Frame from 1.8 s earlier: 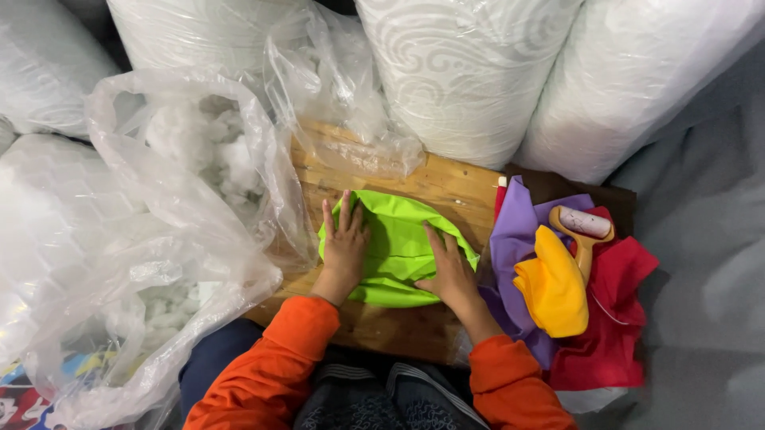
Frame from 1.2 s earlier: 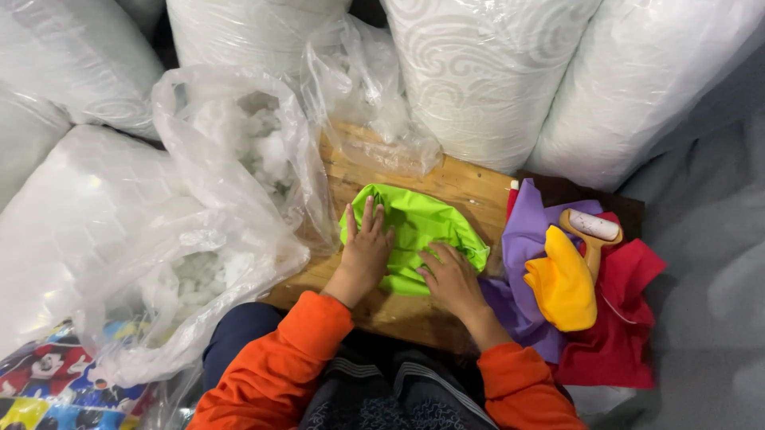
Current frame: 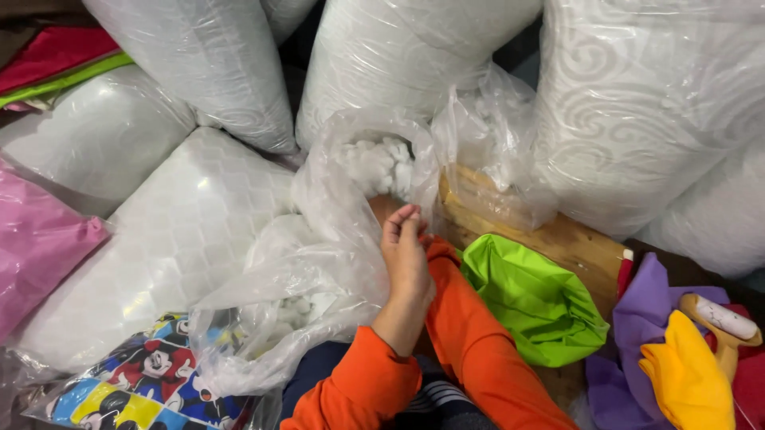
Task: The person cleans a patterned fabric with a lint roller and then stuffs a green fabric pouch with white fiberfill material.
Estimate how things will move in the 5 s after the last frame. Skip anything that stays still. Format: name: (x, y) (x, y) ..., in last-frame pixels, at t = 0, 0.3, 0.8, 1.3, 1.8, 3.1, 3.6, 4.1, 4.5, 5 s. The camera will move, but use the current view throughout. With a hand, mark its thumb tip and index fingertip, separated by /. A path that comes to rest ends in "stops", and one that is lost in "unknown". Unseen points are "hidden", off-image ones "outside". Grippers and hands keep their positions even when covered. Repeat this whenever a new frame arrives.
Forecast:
lime green fabric pouch: (534, 300) (534, 300) (534, 300) (533, 311) (527, 303) (533, 304) (543, 315) (535, 307) (527, 301) (541, 308)
clump of white fiberfill: (373, 170) (380, 171) (544, 278) (524, 304) (524, 294) (525, 296) (554, 311) (534, 298) (523, 292) (539, 298)
left hand: (416, 219)/(412, 210) (362, 201)/(351, 194) (545, 298)/(535, 258) (500, 303)/(502, 281) (485, 284)/(482, 282) (487, 287)/(487, 285) (529, 299)/(542, 280) (515, 311)/(508, 306) (499, 300)/(500, 294) (465, 262)/(458, 237)
right hand: (657, 299)/(659, 291) (386, 218)/(378, 205) (534, 312)/(548, 307) (526, 337)/(531, 297) (546, 314)/(552, 290) (515, 318)/(516, 297) (576, 310)/(576, 304) (555, 316)/(554, 296) (548, 326)/(538, 314) (506, 317)/(499, 299)

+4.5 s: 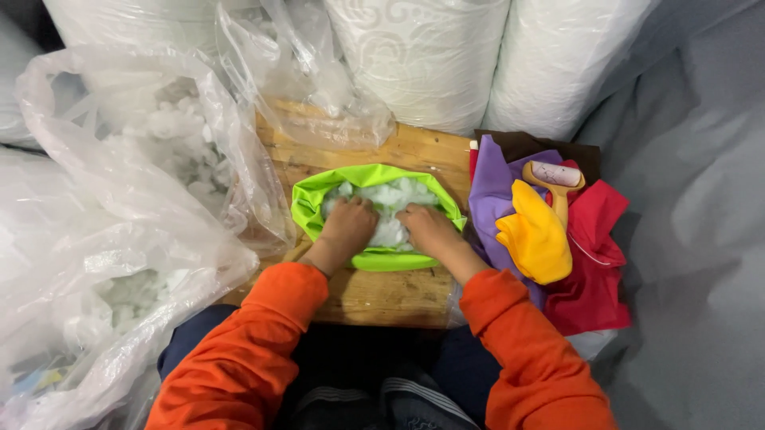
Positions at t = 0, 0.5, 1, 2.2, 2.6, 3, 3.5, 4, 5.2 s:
left hand: (369, 227)/(368, 222) (316, 201)/(302, 177) (305, 181)/(313, 167) (368, 234)/(368, 219) (364, 213)/(366, 208) (369, 218)/(372, 210) (366, 220)/(361, 205) (367, 222)/(365, 214) (318, 196)/(297, 180)
right hand: (413, 235)/(403, 227) (360, 239)/(350, 224) (347, 231)/(342, 222) (413, 232)/(429, 226) (411, 223)/(404, 218) (380, 224)/(386, 219) (407, 207)/(400, 195) (395, 220)/(393, 210) (464, 200)/(474, 202)

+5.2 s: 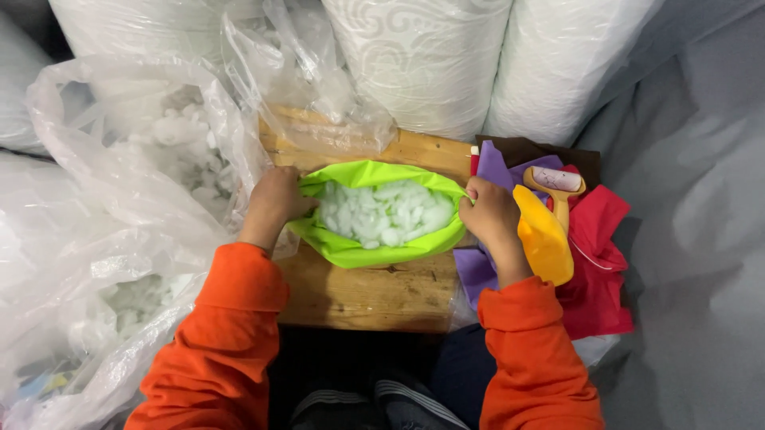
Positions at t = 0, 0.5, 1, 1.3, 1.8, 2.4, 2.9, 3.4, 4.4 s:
clump of white fiberfill: (385, 213) (385, 213) (385, 213) (388, 204) (384, 211) (405, 211) (405, 211) (405, 211) hidden
clump of white fiberfill: hidden hidden hidden hidden hidden hidden hidden (151, 163) (401, 203)
large clear plastic bag of fiberfill: (155, 147) (155, 147) (155, 147) (155, 147) (155, 147) (155, 147) (173, 167) (162, 173) (151, 169)
left hand: (319, 201)/(299, 185) (308, 169)/(292, 148) (310, 175)/(302, 162) (352, 212)/(355, 208) (372, 231)/(374, 231) (315, 176)/(307, 156) (102, 162)/(94, 181) (116, 161)/(119, 181) (384, 205)/(378, 192)
right hand: (464, 204)/(474, 206) (493, 199)/(498, 197) (474, 202)/(481, 198) (414, 213)/(409, 207) (400, 252)/(395, 226) (322, 198)/(318, 188) (202, 125)/(222, 115) (138, 183)/(158, 171) (424, 215)/(424, 180)

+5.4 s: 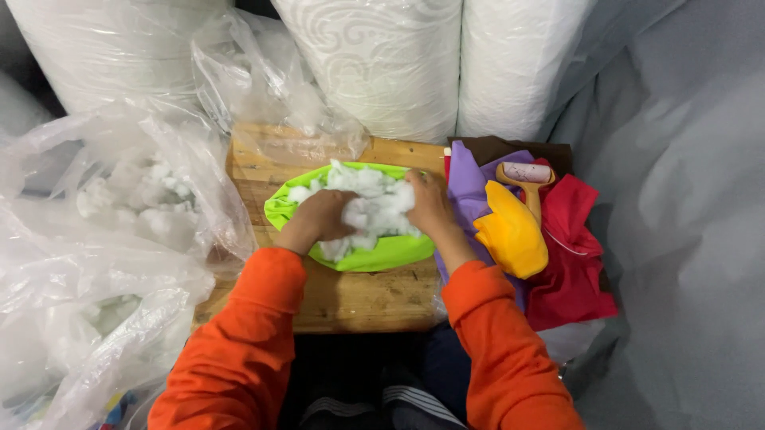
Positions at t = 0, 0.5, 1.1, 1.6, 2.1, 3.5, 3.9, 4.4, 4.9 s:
clump of white fiberfill: (368, 208) (371, 206) (372, 202) (370, 207) (381, 206) (362, 212) (371, 208) (381, 217) (380, 210)
left hand: (344, 227)/(354, 198) (356, 239)/(361, 199) (351, 237)/(360, 172) (361, 227)/(367, 200) (364, 222)/(373, 180) (324, 216)/(314, 212) (357, 244)/(352, 203) (351, 231)/(353, 210) (357, 230)/(359, 200)
right hand: (407, 204)/(409, 180) (361, 242)/(370, 209) (400, 226)/(382, 203) (391, 230)/(379, 208) (411, 219)/(402, 192) (403, 221)/(402, 225) (403, 223)/(394, 206) (407, 221)/(404, 213) (407, 216)/(396, 209)

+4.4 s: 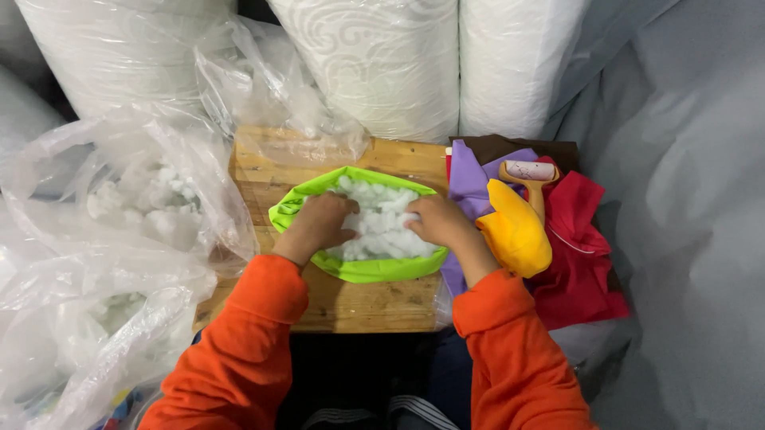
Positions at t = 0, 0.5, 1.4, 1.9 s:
left hand: (351, 234)/(353, 214) (357, 233)/(358, 203) (347, 204)/(343, 195) (369, 235)/(359, 214)
right hand: (406, 224)/(403, 216) (406, 219)/(395, 212) (433, 204)/(435, 203) (401, 233)/(393, 227)

